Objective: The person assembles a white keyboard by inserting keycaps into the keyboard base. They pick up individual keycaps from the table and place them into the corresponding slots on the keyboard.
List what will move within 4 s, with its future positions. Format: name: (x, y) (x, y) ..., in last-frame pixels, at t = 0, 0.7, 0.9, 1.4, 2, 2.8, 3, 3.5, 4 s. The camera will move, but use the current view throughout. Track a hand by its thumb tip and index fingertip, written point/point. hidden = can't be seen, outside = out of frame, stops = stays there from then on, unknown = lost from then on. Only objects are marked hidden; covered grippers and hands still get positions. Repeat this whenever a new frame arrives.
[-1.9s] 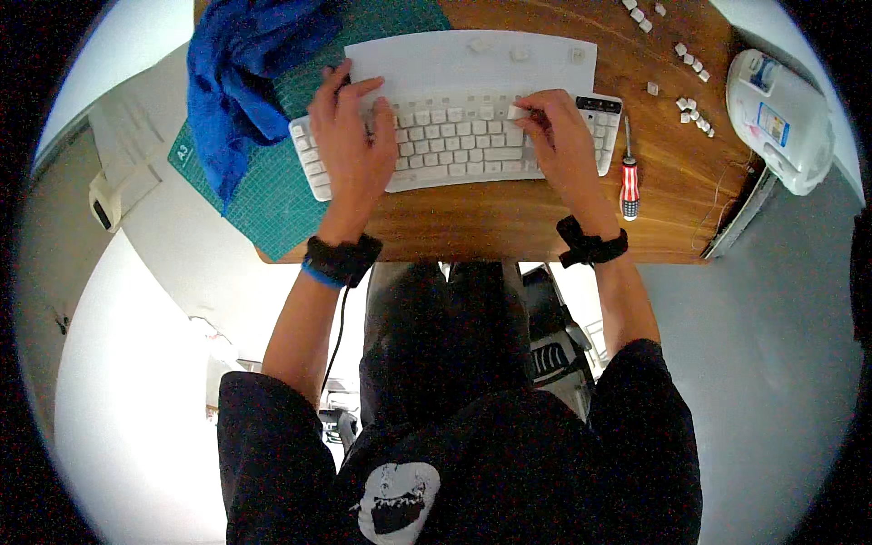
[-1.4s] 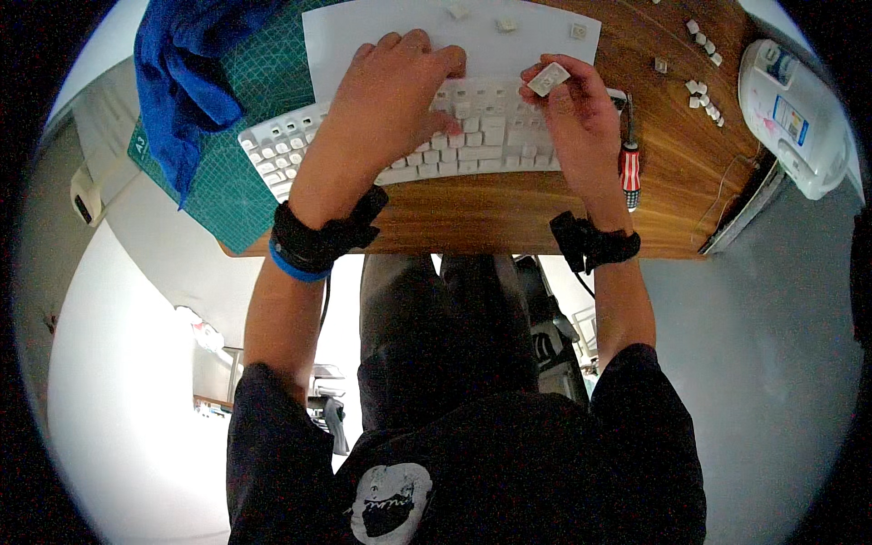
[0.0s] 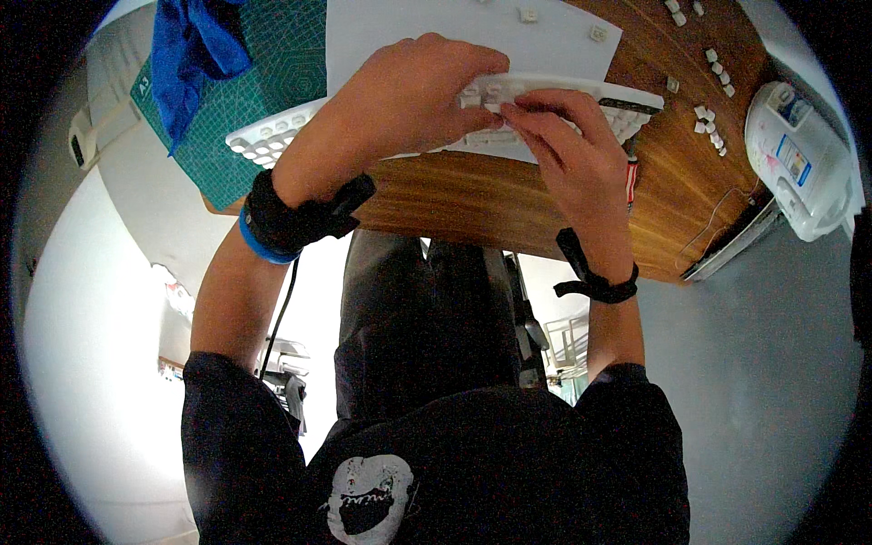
white keyboard: (450, 116) (455, 132) (456, 133) (455, 133) (452, 126) (464, 122) stops
wide white keycap: (496, 108) hidden hidden hidden hidden (508, 123) (510, 124) (513, 120) hidden
left hand: (487, 115)/(495, 61) (496, 143)/(507, 95) (505, 146)/(505, 95) (486, 135)/(503, 98) (483, 126)/(508, 98) (487, 127)/(507, 83) (489, 129)/(507, 86) (493, 126)/(508, 83) (502, 121)/(510, 87)
right hand: (517, 133)/(518, 117) (534, 143)/(534, 94) (535, 143)/(537, 99) (535, 142)/(535, 100) (540, 133)/(543, 98) (524, 141)/(532, 124) (526, 141)/(535, 127) (527, 137)/(542, 118) (542, 117)/(554, 85)

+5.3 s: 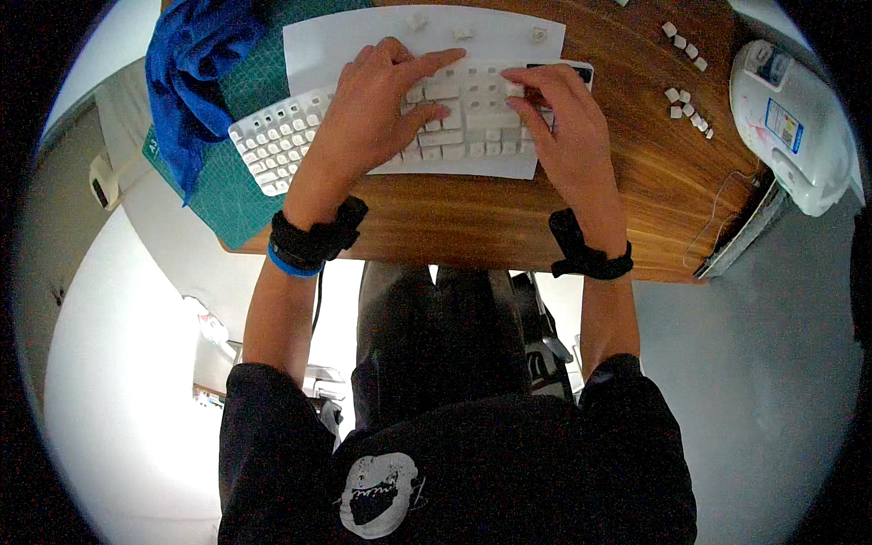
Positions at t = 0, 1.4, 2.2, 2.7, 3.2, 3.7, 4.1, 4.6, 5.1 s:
small white keycap: (514, 89) (478, 78) (462, 73) (463, 71) hidden hidden hidden (469, 77) (469, 77)
small white keycap: (538, 35) (538, 35) (538, 35) (538, 35) (545, 37) (526, 59) (517, 60) (514, 55) (510, 50)
left hand: (438, 110)/(460, 54) (452, 91)/(443, 60) (461, 85)/(445, 57) (463, 78)/(445, 62) (464, 83)/(439, 61) (467, 87)/(444, 64) (464, 88)/(443, 65) stops
right hand: (513, 102)/(512, 82) (482, 89)/(481, 66) (479, 82)/(476, 67) (486, 85)/(479, 67) (537, 43)/(554, 29) (513, 75)/(522, 47) (518, 76)/(515, 51) (503, 89)/(496, 68) (512, 68)/(519, 45)

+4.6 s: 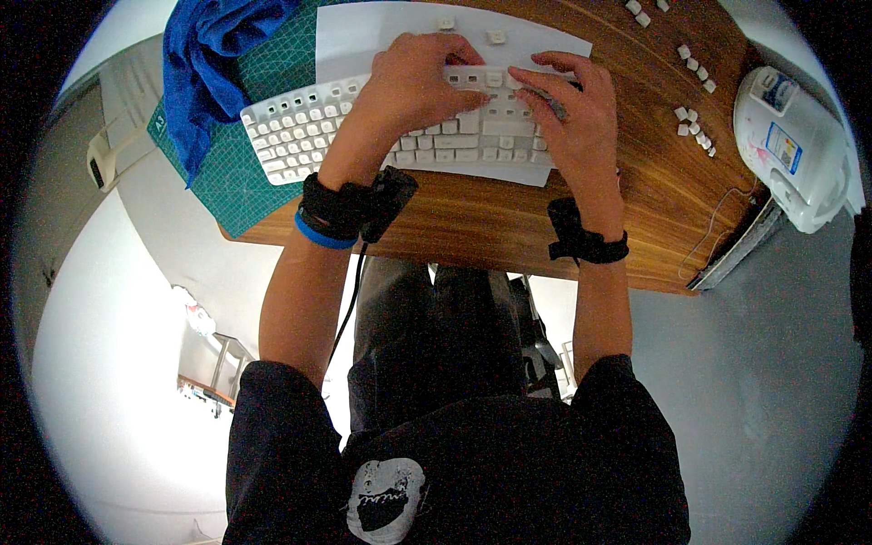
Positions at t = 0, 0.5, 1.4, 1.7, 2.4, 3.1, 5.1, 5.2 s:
small white keycap: (540, 63) (537, 58) (513, 75) stops
small white keycap: (681, 113) (681, 113) (681, 113) (681, 113) (682, 115) (637, 83) stops
small white keycap: (692, 114) (692, 114) (692, 114) (692, 114) (671, 108) (650, 103) (530, 76) (526, 70)
left hand: (479, 96)/(466, 67) (482, 97)/(467, 66) (509, 93)/(470, 63) (503, 93)/(470, 65) (483, 98)/(460, 72) (479, 94)/(455, 66) (516, 92)/(469, 58) (511, 85)/(466, 59)
right hand: (525, 95)/(520, 74) (535, 76)/(544, 54) (524, 87)/(519, 72) (523, 90)/(517, 74) (674, 121)/(685, 105) (631, 99)/(647, 91) (532, 88)/(531, 74) (530, 86)/(529, 69)

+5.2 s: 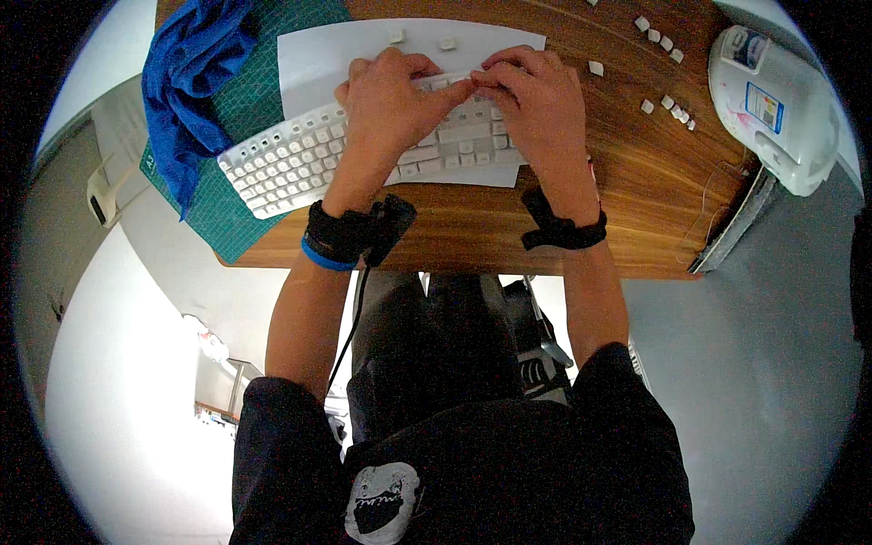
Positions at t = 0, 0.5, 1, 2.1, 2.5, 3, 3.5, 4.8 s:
small white keycap: (595, 67) (594, 67) (451, 105) (438, 101) (433, 99) (488, 97) (468, 99) (443, 103)
left hand: (468, 93)/(424, 74) (432, 108)/(428, 71) (419, 107)/(425, 71) (439, 101)/(422, 68) (432, 103)/(419, 67) (423, 98)/(427, 68) (428, 100)/(432, 71) (444, 106)/(438, 71)
right hand: (486, 91)/(483, 75) (584, 72)/(593, 57) (456, 122)/(457, 101) (450, 110)/(452, 97) (449, 114)/(451, 99) (483, 106)/(484, 85) (477, 107)/(475, 86) (469, 113)/(456, 96)

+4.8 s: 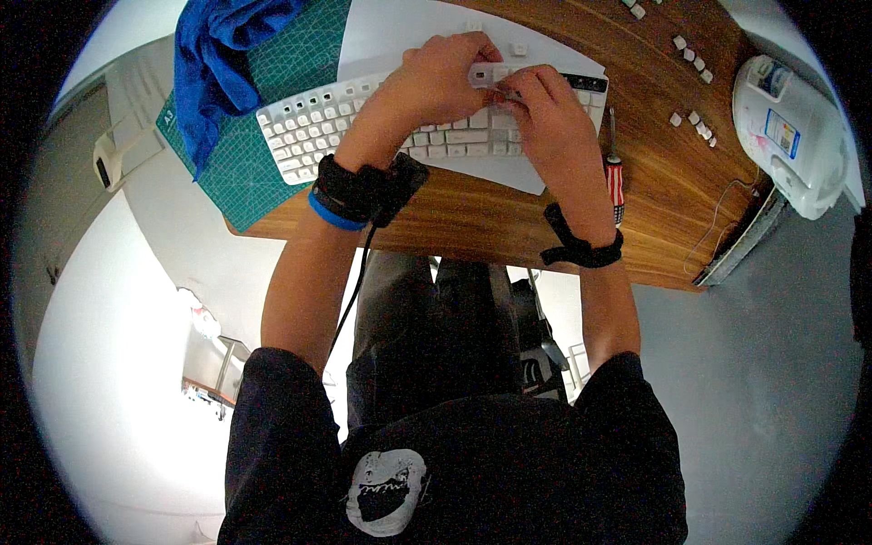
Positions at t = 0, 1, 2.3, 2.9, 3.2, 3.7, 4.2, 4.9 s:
small white keycap: (676, 119) (676, 119) (588, 101) (519, 96) (519, 93) (538, 87) (558, 86) (524, 93)
left hand: (490, 95)/(487, 60) (495, 86)/(482, 57) (489, 99)/(483, 60) (510, 106)/(506, 59) stops
right hand: (518, 104)/(508, 86) (517, 104)/(507, 92) (581, 114)/(589, 94) (528, 108)/(524, 89) (532, 106)/(526, 88) (541, 99)/(544, 79) (555, 98)/(549, 76) (527, 106)/(527, 88)

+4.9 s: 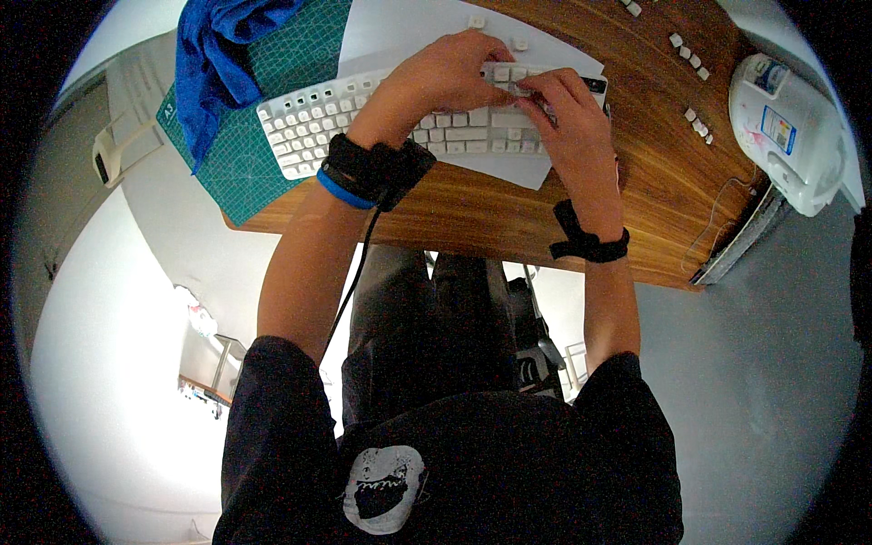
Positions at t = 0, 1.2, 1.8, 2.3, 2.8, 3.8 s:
small white keycap: (689, 114) (689, 114) (689, 114) (689, 114) (657, 105) (572, 89)
right hand: (524, 103)/(525, 85) (528, 100)/(533, 87) (522, 99)/(525, 89) (525, 93)/(528, 81) (678, 122)/(685, 102) (568, 104)/(575, 82)

